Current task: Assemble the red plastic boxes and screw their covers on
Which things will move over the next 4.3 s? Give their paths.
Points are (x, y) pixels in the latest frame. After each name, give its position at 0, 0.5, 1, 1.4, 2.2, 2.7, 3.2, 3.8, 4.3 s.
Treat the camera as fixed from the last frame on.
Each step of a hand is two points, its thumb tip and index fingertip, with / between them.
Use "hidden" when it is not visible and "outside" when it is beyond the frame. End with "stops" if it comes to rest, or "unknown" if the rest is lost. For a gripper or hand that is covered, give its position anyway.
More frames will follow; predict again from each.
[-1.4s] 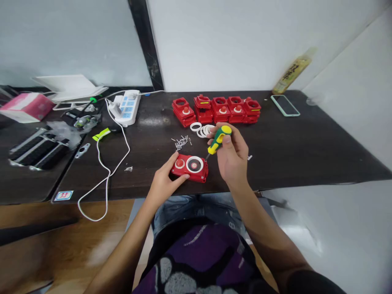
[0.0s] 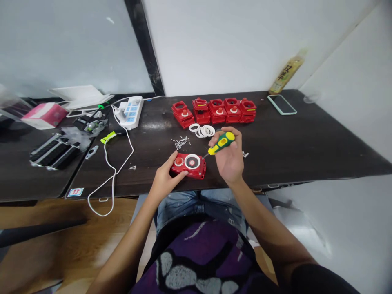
right hand: (235, 142)/(225, 132) (220, 139)/(222, 131) (212, 141)/(213, 132) (212, 144)/(217, 134) (219, 143)/(208, 134) (220, 140)/(220, 123) (218, 140)/(218, 124) (219, 140)/(218, 120) (222, 139)/(223, 117)

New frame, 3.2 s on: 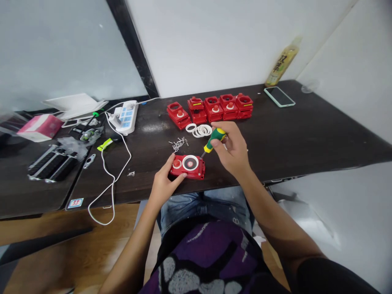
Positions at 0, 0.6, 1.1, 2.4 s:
green and yellow screwdriver: (212, 142) (212, 140) (214, 139) (201, 143)
right hand: (213, 140)/(212, 124) (215, 140)/(212, 119) (217, 138)/(217, 116) (204, 142)/(210, 138)

